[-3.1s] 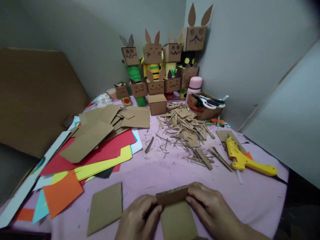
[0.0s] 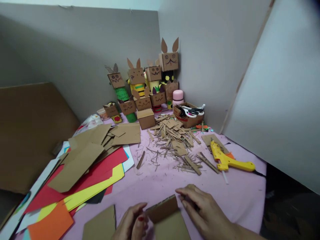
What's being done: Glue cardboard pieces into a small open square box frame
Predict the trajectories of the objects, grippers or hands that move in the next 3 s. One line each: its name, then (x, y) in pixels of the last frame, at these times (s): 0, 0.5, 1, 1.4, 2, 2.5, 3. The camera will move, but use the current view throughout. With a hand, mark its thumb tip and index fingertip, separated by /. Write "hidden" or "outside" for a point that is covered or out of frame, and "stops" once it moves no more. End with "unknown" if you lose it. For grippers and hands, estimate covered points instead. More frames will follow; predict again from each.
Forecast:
flat rectangular cardboard panel: (100, 225) (100, 225) (97, 239) outside outside outside outside
right hand: (186, 203)/(175, 196) (185, 202)/(175, 194) (191, 195)/(199, 207) (188, 203)/(196, 214) (186, 204)/(196, 215) (186, 207)/(194, 217) (185, 206)/(196, 220)

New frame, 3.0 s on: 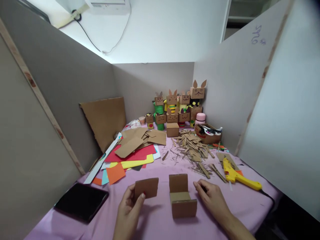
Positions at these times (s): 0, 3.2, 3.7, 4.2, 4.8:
three-sided U-shaped cardboard frame: (182, 197) (184, 190) (195, 195) stops
flat rectangular cardboard panel: (146, 189) (146, 196) stops
left hand: (145, 191)/(141, 183) (179, 203)/(172, 177) unknown
right hand: (194, 182)/(200, 195) (197, 187)/(194, 181) (206, 202)/(201, 188) (224, 194)/(216, 184) (227, 187)/(216, 183)

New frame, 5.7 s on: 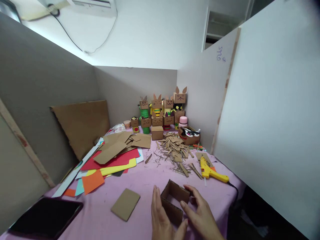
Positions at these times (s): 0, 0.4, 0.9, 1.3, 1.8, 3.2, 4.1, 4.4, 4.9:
three-sided U-shaped cardboard frame: (174, 201) (169, 197) (166, 197) stops
left hand: (177, 215)/(157, 191) (165, 223)/(155, 183) (161, 220)/(151, 183) (161, 219)/(151, 183) (162, 218)/(152, 182) (156, 221)/(156, 185) stops
right hand: (182, 201)/(183, 187) (189, 196)/(185, 185) (175, 221)/(178, 187) (174, 217)/(173, 189) (174, 232)/(175, 182) (169, 229)/(171, 182) stops

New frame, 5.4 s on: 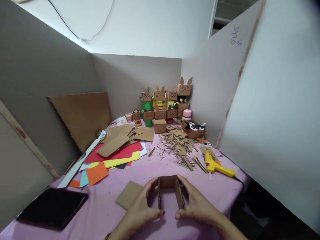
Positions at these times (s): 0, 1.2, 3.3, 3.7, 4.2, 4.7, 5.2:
flat rectangular cardboard panel: (129, 195) (129, 195) (172, 216) (171, 213) (171, 213) (171, 213) (171, 209)
left hand: (161, 214)/(160, 179) (158, 216)/(148, 176) (160, 219)/(162, 218) (161, 218)/(160, 215) (161, 214)/(160, 215) (162, 216)/(153, 195) (175, 216)/(156, 173)
right hand: (175, 222)/(174, 174) (176, 226)/(178, 174) (186, 219)/(182, 218) (186, 217)/(183, 216) (184, 215)/(182, 210) (181, 219)/(182, 198) (171, 224)/(179, 170)

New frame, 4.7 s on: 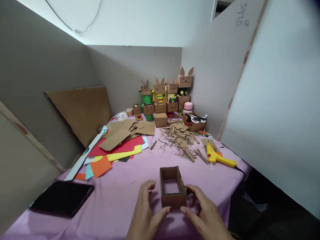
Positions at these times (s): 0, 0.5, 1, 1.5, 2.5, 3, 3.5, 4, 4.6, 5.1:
flat rectangular cardboard panel: (174, 201) (174, 198) (171, 196) (171, 200) (167, 195) (169, 197) (169, 196) (169, 196) (170, 200) (170, 208)
left hand: (165, 204)/(156, 185) (177, 204)/(158, 165) (177, 203)/(162, 167) (175, 209)/(160, 168) (171, 204)/(161, 168) (173, 208)/(161, 170) (174, 206)/(163, 170) (174, 205)/(162, 170) (158, 202)/(152, 166) (160, 193)/(155, 168)
right hand: (183, 206)/(184, 188) (173, 210)/(180, 161) (170, 210)/(176, 163) (170, 210)/(173, 164) (166, 207)/(172, 163) (166, 210)/(170, 166) (166, 209)/(168, 168) (167, 210)/(169, 168) (181, 222)/(181, 165) (180, 223)/(179, 166)

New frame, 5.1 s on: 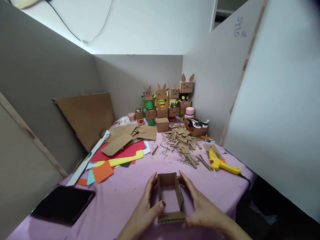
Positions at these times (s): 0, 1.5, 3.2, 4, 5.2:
three-sided U-shaped cardboard frame: (169, 187) (150, 154) (150, 154) (150, 154) (153, 151)
flat rectangular cardboard panel: (172, 217) (177, 219) (171, 192) (169, 196) (169, 196)
left hand: (162, 200)/(157, 174) (171, 214)/(165, 181) (164, 179)/(161, 170) (140, 152)/(132, 148) (145, 160)/(136, 151)
right hand: (183, 233)/(181, 173) (180, 210)/(173, 185) (173, 167)/(174, 176) (174, 160)/(172, 161) (154, 146)/(153, 149)

